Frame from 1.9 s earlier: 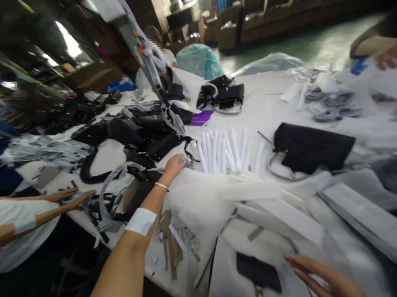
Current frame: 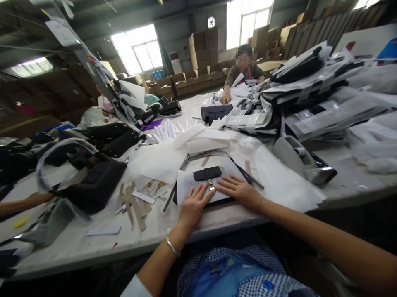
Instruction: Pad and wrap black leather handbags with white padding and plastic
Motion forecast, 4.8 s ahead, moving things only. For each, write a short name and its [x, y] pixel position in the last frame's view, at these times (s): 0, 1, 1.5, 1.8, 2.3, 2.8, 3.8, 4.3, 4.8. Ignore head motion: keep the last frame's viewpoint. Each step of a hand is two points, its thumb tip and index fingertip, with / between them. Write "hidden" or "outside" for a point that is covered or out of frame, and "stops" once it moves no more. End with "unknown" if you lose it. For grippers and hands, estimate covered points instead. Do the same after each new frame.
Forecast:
white rectangular foam pad: [214, 135] [214, 135] [214, 135] [214, 135] [214, 135] [214, 135] [214, 135] [230, 130] [225, 141]
right hand: [230, 190]/[216, 187] [216, 190]/[212, 175] [217, 188]/[212, 175] [217, 188]/[213, 173] [217, 187]/[212, 174] [230, 183]/[224, 174] [212, 142]/[214, 129] [229, 119]/[232, 134] [229, 134]/[223, 148]

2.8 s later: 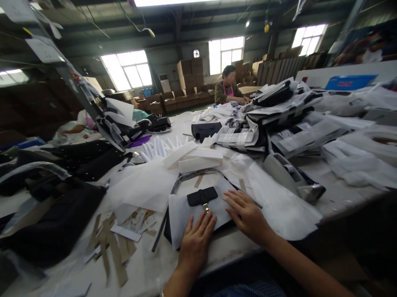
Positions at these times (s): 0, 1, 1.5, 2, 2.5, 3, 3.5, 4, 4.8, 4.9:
white rectangular foam pad: [205, 154] [205, 154] [224, 150] [222, 162] [200, 208] [201, 215] [202, 215] [202, 217] [200, 214] [200, 214]
left hand: [205, 232]/[216, 218] [203, 231]/[216, 218] [200, 232]/[215, 217] [203, 232]/[215, 218] [211, 235]/[214, 218] [212, 238]/[215, 220] [194, 215]/[195, 207] [198, 205]/[199, 207] outside/[94, 290] outside
right hand: [229, 209]/[222, 199] [206, 161]/[206, 148] [222, 140]/[225, 154] [225, 156]/[218, 170] [217, 210]/[203, 203] [221, 215]/[204, 214] [220, 222]/[206, 216] [221, 225]/[207, 216] [222, 221]/[208, 216] [221, 221]/[208, 216]

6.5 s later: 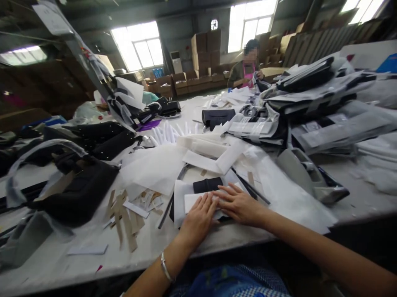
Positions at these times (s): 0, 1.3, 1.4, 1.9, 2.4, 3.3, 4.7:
black handbag with white cover sheet: [208, 198] [208, 198] [208, 198] [208, 198] [208, 198] [194, 196] [194, 188]
white rectangular foam pad: [206, 201] [206, 201] [206, 201] [206, 201] [206, 201] [195, 195] [189, 179]
translucent plastic strip: hidden [317, 127] [317, 127] [317, 127] [291, 139] [265, 171] [225, 204]
left hand: [221, 222]/[219, 198] [215, 218]/[221, 207] [215, 219]/[221, 206] [199, 212]/[203, 199] [200, 213]/[203, 198] [207, 209]/[206, 196] [187, 200]/[183, 182]
right hand: [223, 210]/[213, 203] [338, 245]/[324, 233] [312, 238]/[302, 220] [281, 207]/[278, 196] [285, 167]/[281, 171] [276, 171]/[279, 176] [236, 208]/[234, 212]

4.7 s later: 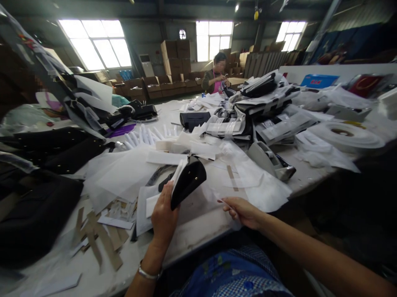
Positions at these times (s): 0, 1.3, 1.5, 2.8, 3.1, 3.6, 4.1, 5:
black handbag with white cover sheet: [181, 186] [178, 182] [176, 182] [176, 182] [183, 193] [191, 205] stops
white rectangular foam pad: [176, 178] [171, 176] [169, 174] [169, 174] [178, 191] [193, 205] stops
translucent plastic strip: [211, 196] [207, 200] [205, 198] [209, 205] [216, 204] [227, 228] [227, 228] [189, 169]
white rectangular foam pad: [167, 158] [167, 158] [167, 158] [167, 158] [167, 158] [167, 158] [164, 168] [186, 147]
left hand: [175, 200]/[170, 182] [171, 200]/[163, 182] [170, 199]/[161, 181] [168, 200]/[160, 183] [173, 209]/[181, 189] [199, 216]/[205, 202] stops
right hand: [221, 198]/[220, 202] [208, 190]/[200, 179] [205, 219]/[200, 205] [211, 203]/[207, 186] [216, 208]/[209, 195] [213, 200]/[213, 205] [178, 173]/[182, 168] [180, 165]/[184, 165]

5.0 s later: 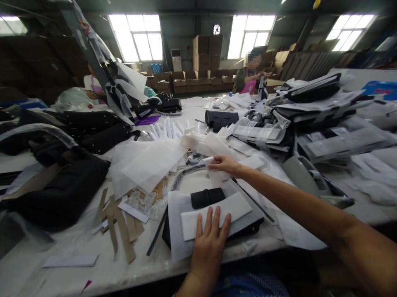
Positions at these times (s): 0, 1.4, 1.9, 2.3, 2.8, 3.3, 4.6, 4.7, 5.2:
translucent plastic strip: [218, 175] [240, 222] [242, 245] [243, 247] [247, 246] [240, 236] [229, 204] [227, 202] [226, 202]
left hand: [223, 232]/[230, 215] [223, 237]/[228, 213] [228, 238]/[231, 215] [229, 239]/[234, 221] [228, 238]/[234, 221] [226, 238]/[237, 224] [229, 242]/[235, 230] [228, 243]/[235, 230] [229, 246]/[235, 233]
right hand: [205, 168]/[208, 167] [253, 248]/[256, 237] [260, 277]/[259, 266] [272, 292]/[261, 275] [277, 262]/[269, 252] [269, 260]/[253, 246] [230, 206]/[230, 207] [228, 206]/[231, 207] [226, 202]/[230, 203]

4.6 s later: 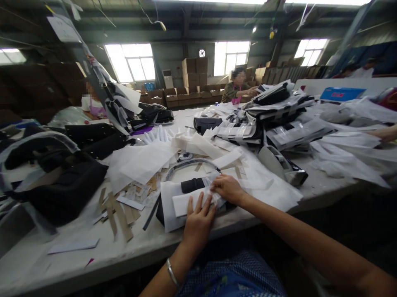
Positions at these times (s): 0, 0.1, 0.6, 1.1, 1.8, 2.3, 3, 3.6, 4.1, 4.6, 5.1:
translucent plastic strip: [214, 188] [213, 189] [214, 193] [212, 189] [216, 192] [225, 227] [213, 193] [219, 187] stops
white foam tube: hidden hidden hidden hidden hidden hidden hidden hidden hidden [151, 87] [216, 166]
right hand: [212, 187]/[213, 188] [212, 187]/[214, 188] [211, 185]/[214, 186] [210, 182]/[214, 185] [231, 192]/[230, 195] [234, 217]/[227, 210] [223, 195]/[219, 194] [161, 136]/[162, 135] [158, 130]/[160, 130] [148, 100]/[148, 96] [245, 183]/[236, 169]

